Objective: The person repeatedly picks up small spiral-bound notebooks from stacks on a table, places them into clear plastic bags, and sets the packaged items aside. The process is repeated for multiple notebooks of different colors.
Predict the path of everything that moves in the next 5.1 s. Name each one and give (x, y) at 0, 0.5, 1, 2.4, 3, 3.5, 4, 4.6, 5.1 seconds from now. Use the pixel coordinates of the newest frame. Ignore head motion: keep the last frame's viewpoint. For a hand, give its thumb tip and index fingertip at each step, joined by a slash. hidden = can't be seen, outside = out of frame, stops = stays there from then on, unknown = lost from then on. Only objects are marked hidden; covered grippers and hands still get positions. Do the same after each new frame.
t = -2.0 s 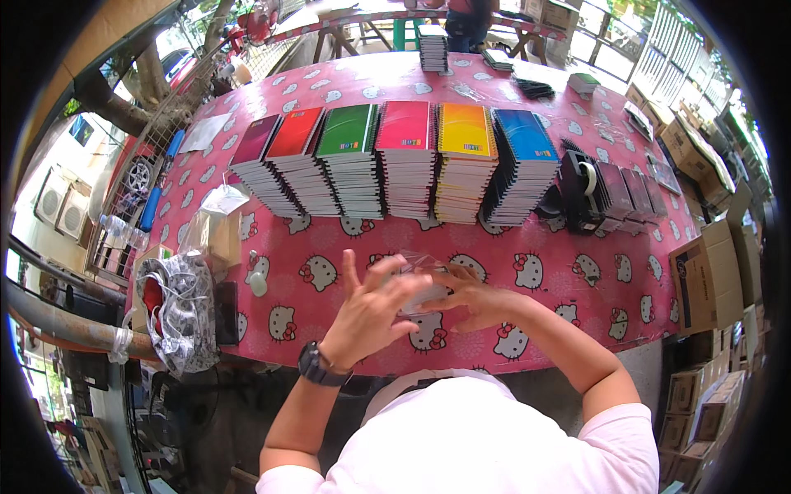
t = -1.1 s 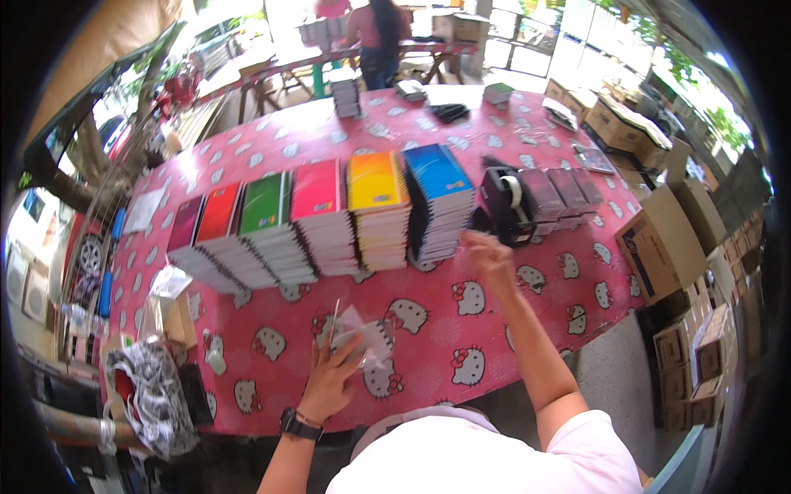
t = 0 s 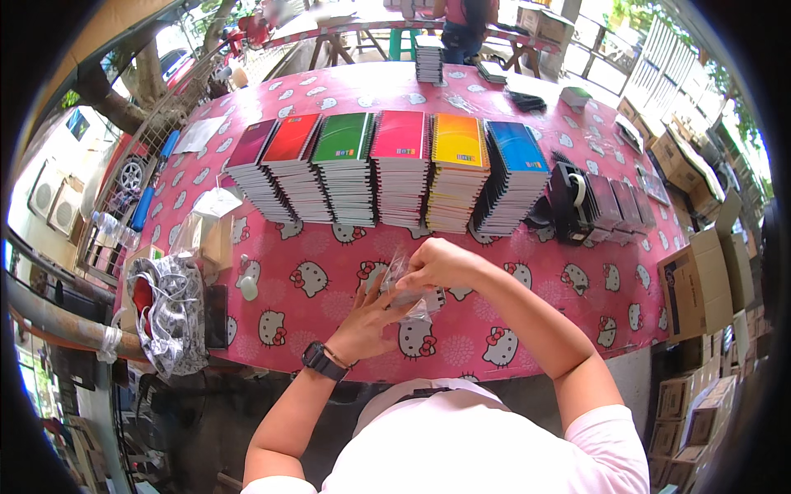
left hand: (391, 342)/(414, 305) (413, 324)/(412, 285) (417, 321)/(410, 279) (426, 335)/(415, 300) (420, 338)/(409, 300) (425, 337)/(416, 299) (424, 337)/(423, 293) (415, 322)/(437, 271) (414, 328)/(387, 285)
right hand: (400, 289)/(423, 285) (429, 322)/(426, 306) (424, 306)/(423, 294) (431, 266)/(432, 264) (584, 219)/(587, 222) (564, 241)/(558, 247) (410, 292)/(430, 270) (472, 306)/(471, 302) (430, 333)/(426, 286)

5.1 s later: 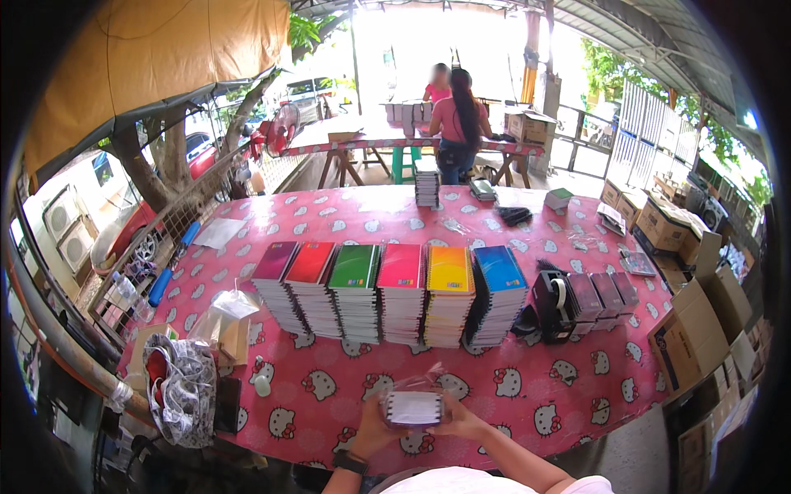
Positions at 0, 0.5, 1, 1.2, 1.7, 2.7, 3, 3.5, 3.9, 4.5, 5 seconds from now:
left hand: (413, 429)/(389, 393) (388, 423)/(363, 370) (418, 416)/(409, 388) (382, 407)/(381, 400) (391, 438)/(411, 407) (396, 438)/(419, 407) (401, 440)/(420, 405) (407, 437)/(416, 398) (406, 390)/(387, 367) (405, 400)/(401, 387) (408, 395)/(405, 382)
right hand: (428, 432)/(424, 393) (445, 421)/(441, 362) (446, 417)/(449, 387) (439, 424)/(435, 405) (448, 427)/(416, 415) (576, 329)/(575, 335) (487, 345)/(486, 349) (444, 392)/(458, 376) (432, 385)/(434, 365) (407, 361)/(406, 356) (426, 358)/(424, 341)

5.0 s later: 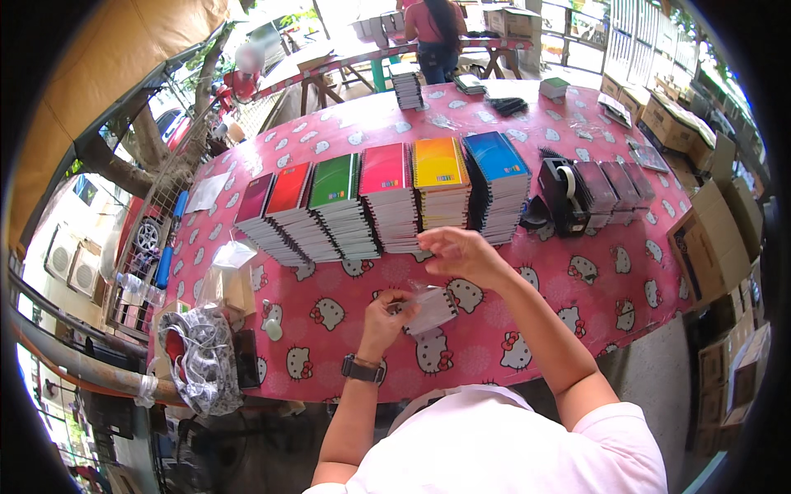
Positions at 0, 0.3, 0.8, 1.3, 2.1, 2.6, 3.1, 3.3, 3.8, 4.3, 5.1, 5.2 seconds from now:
plastic-wrapped bundle of spiral notebooks: (428, 310) (429, 310) (431, 310) (428, 308) (433, 311) (434, 310) (430, 320) (435, 319) (435, 317) (437, 314) (464, 301) (472, 300)
left hand: (418, 310)/(414, 295) (406, 297)/(384, 266) (424, 309)/(419, 288) (424, 308)/(423, 290) (428, 325)/(429, 310) (416, 306)/(389, 282) (445, 348)/(437, 310) (447, 348)/(442, 308) (447, 349)/(443, 307) (449, 354)/(450, 304) (469, 298)/(448, 265) (477, 292)/(453, 264)
right hand: (428, 265)/(423, 246) (431, 300)/(427, 292) (433, 288)/(428, 280) (410, 274)/(408, 261) (439, 332)/(434, 304) (431, 301)/(437, 289) (541, 226)/(539, 218) (582, 208)/(590, 211) (551, 228)/(550, 233) (432, 309)/(454, 290) (470, 327)/(493, 287) (473, 331)/(499, 288)

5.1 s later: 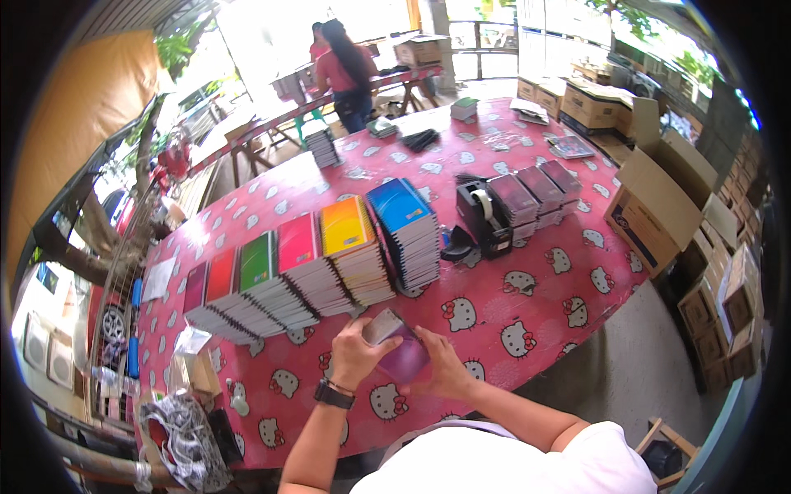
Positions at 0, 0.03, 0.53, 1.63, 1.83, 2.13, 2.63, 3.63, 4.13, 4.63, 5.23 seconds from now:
plastic-wrapped bundle of spiral notebooks: (397, 346) (404, 343) (518, 162) hidden hidden hidden (502, 178) stops
clear plastic wrapper: hidden hidden hidden (183, 363) (170, 358) (240, 402) (288, 348) (324, 383) (318, 376) (398, 316) (326, 369)
clear plastic wrapper: hidden hidden hidden hidden hidden (222, 401) (216, 386) (196, 352) (196, 352) (196, 352) hidden
clear plastic wrapper: hidden hidden hidden hidden hidden hidden hidden (336, 385) (323, 368) (168, 363) (201, 351)
left hand: (400, 343)/(375, 315) (406, 335)/(380, 313) (394, 356)/(388, 343) outside outside (231, 431)/(235, 418) (194, 388)/(193, 384) (314, 381)/(318, 384) (312, 375)/(312, 373) (146, 391)/(153, 391) (304, 400)/(289, 389)
right hand: (410, 368)/(421, 326) (415, 370)/(427, 326) (513, 192)/(529, 162) (206, 356)/(204, 356) (191, 368)/(189, 370) (252, 422)/(250, 416) (327, 315)/(323, 316) (304, 358)/(320, 364) (307, 357)/(328, 362) (434, 255)/(426, 266) (378, 416)/(382, 406)

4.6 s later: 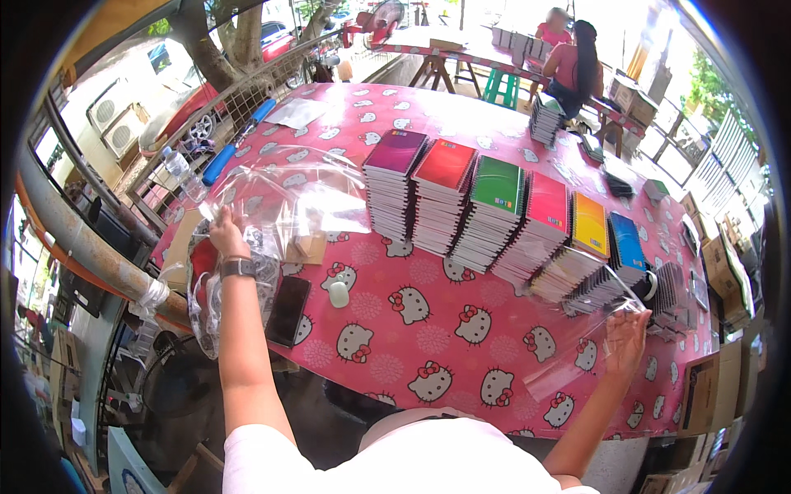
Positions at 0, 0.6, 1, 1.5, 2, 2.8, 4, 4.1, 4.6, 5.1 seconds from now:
clear plastic wrapper: (583, 333) (470, 326) (492, 336) (471, 328) (461, 334) hidden hidden hidden hidden hidden
clear plastic wrapper: (284, 198) (326, 212) stops
purple spiral notebook: (395, 151) (395, 151) (395, 151) (395, 151) (407, 149) (471, 333) (453, 328) (453, 327) hidden hidden
red spiral notebook: (445, 164) (445, 164) (445, 164) (445, 164) (445, 164) (448, 162) (468, 350) (467, 349) (466, 350) (457, 368)
green spiral notebook: (497, 184) (497, 184) (497, 184) (497, 184) (497, 184) (497, 184) (497, 184) (499, 184) (510, 328) (478, 342)
left hand: (230, 208)/(238, 212) (439, 343)/(441, 326) (452, 344)/(448, 313) (439, 341)/(436, 312) (432, 336)/(430, 317) (466, 335)/(458, 326) (464, 345)/(456, 341) (464, 344)/(457, 340) (453, 321)/(454, 333) (469, 344)/(458, 333)
right hand: (641, 312)/(630, 314) (477, 397)/(482, 389) (521, 374)/(529, 346) (504, 329)/(511, 309) (369, 184)/(367, 170) (420, 186)/(418, 161) (486, 214)/(493, 191) (492, 207)/(497, 195) (527, 306)/(528, 297) (516, 308)/(524, 301)

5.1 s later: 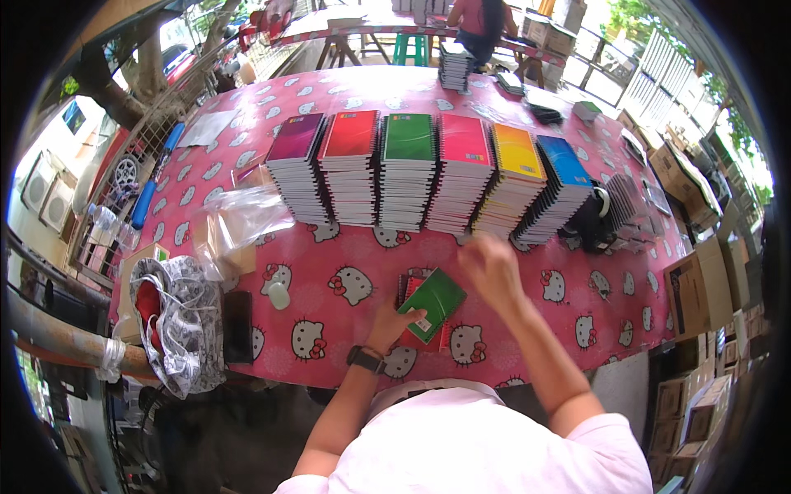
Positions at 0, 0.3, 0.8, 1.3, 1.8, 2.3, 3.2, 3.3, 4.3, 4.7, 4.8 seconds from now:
green spiral notebook: (431, 304) (434, 308) (428, 301) (417, 301) (438, 286) (431, 285) hidden hidden hidden hidden hidden
pink spiral notebook: (465, 140) (465, 140) (465, 140) (450, 292) (420, 312) (417, 311) (405, 332) (407, 332) (405, 330) stops
pink spiral notebook: hidden hidden hidden (466, 141) (466, 141) (486, 206) (518, 291) (528, 273) (465, 143) stops
yellow spiral notebook: (518, 152) (518, 152) (518, 152) (518, 152) (517, 151) (507, 191) (428, 306) stops
left hand: (423, 308)/(410, 300) (413, 303)/(411, 297) (413, 310)/(408, 303) (405, 301)/(410, 306) (408, 305)/(409, 296) (404, 302)/(404, 300) (413, 308)/(404, 293) stops
right hand: (458, 258)/(465, 248) (412, 173)/(412, 144) (465, 164)/(464, 146) (456, 256)/(454, 249) (514, 170)/(537, 151) (517, 226)/(524, 197) (525, 307)/(530, 296) (544, 269)/(541, 263) (565, 160)/(577, 158) (581, 162)/(593, 162) (577, 169)/(590, 165)

